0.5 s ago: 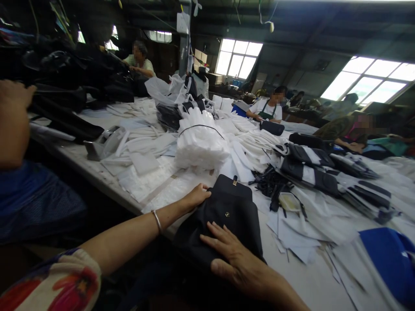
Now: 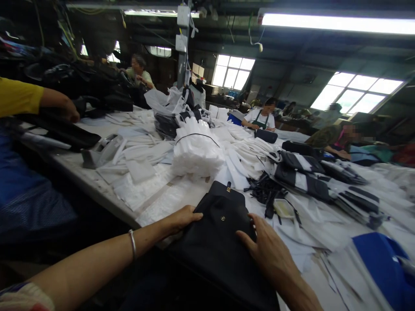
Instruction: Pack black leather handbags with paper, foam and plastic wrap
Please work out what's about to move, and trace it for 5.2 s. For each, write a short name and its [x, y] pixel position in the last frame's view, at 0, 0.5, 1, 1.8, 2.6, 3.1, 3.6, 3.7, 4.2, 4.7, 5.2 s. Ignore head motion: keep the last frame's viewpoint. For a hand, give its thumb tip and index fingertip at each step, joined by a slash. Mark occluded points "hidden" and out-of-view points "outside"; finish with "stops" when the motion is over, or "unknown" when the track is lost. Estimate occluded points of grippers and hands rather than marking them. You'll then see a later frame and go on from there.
black leather handbag: [222, 246] [225, 244] [226, 248] [227, 252] [224, 213] [222, 195] [220, 188] [216, 186] [223, 188] [224, 203] [230, 196]
left hand: [209, 218]/[207, 223] [204, 219]/[205, 220] [198, 228]/[198, 229] [216, 215]/[216, 207] unknown
right hand: [240, 232]/[244, 217] [248, 231]/[246, 226] [248, 233]/[249, 225] [243, 226]/[235, 230] unknown

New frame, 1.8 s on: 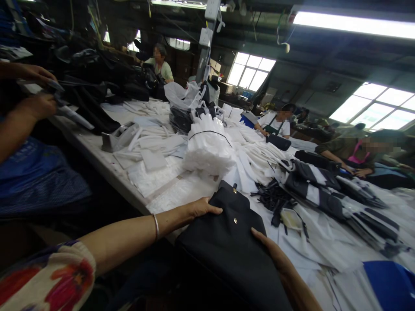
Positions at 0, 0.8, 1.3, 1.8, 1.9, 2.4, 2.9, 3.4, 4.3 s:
black leather handbag: [232, 251] [233, 213] [233, 194] [231, 187] [228, 185] [237, 188] [235, 203] [242, 197] [243, 200]

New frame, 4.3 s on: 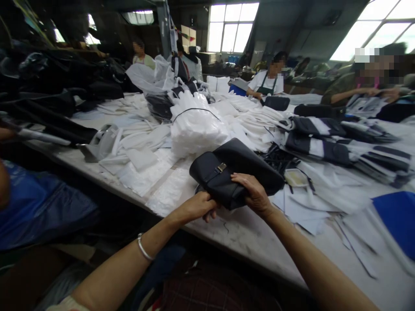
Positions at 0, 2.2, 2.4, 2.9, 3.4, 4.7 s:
black leather handbag: [237, 175] [235, 231] [233, 236] [240, 228] [231, 225] [231, 230]
left hand: [219, 205]/[220, 212] [211, 171]/[210, 178] [212, 182]/[208, 188] [218, 177]/[212, 185] [216, 178]/[212, 186] [217, 176]/[216, 177]

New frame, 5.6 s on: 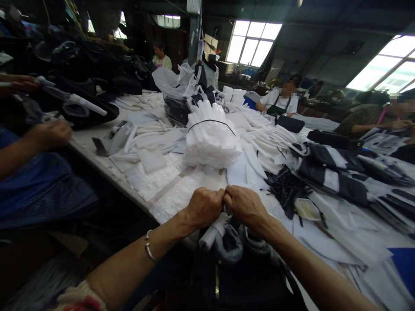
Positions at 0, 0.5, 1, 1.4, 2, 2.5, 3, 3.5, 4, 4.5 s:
black leather handbag: [245, 268] [245, 263] [244, 259] [242, 259] [241, 257] [241, 261] [241, 263] [246, 258] [245, 257] [242, 259]
white foam tube: hidden hidden [230, 185] [232, 193] [228, 190] [224, 195] [224, 197] [229, 196] [235, 196] [240, 195]
left hand: [219, 200]/[220, 200] [182, 238]/[189, 221] [221, 186]/[218, 186] [226, 198]/[223, 200] [224, 200]/[222, 200] [226, 202]/[225, 190] [225, 201]/[226, 198] [228, 203]/[224, 197] [232, 202]/[226, 198] [230, 200]/[224, 197]
right hand: [227, 194]/[227, 201] [230, 184]/[224, 172] [239, 191]/[235, 191] [240, 191]/[241, 192] [232, 186]/[234, 185] [226, 198]/[229, 193] [225, 197]/[223, 192] [225, 194]/[226, 195] [228, 194]/[228, 192] [294, 235]/[301, 236]

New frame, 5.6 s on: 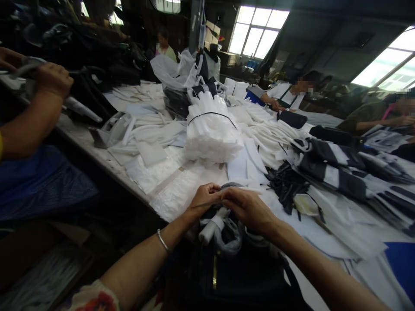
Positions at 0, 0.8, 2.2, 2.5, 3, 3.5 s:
black leather handbag: [243, 263] [242, 252] [241, 260] [241, 262] stops
white foam tube: [233, 192] [242, 188] [244, 187] [241, 187] [240, 189] [243, 191]
right hand: [226, 201]/[224, 204] [246, 199]/[247, 204] [224, 197]/[223, 194] [223, 201]/[221, 196] [227, 201]/[224, 198] [222, 203]/[221, 202]

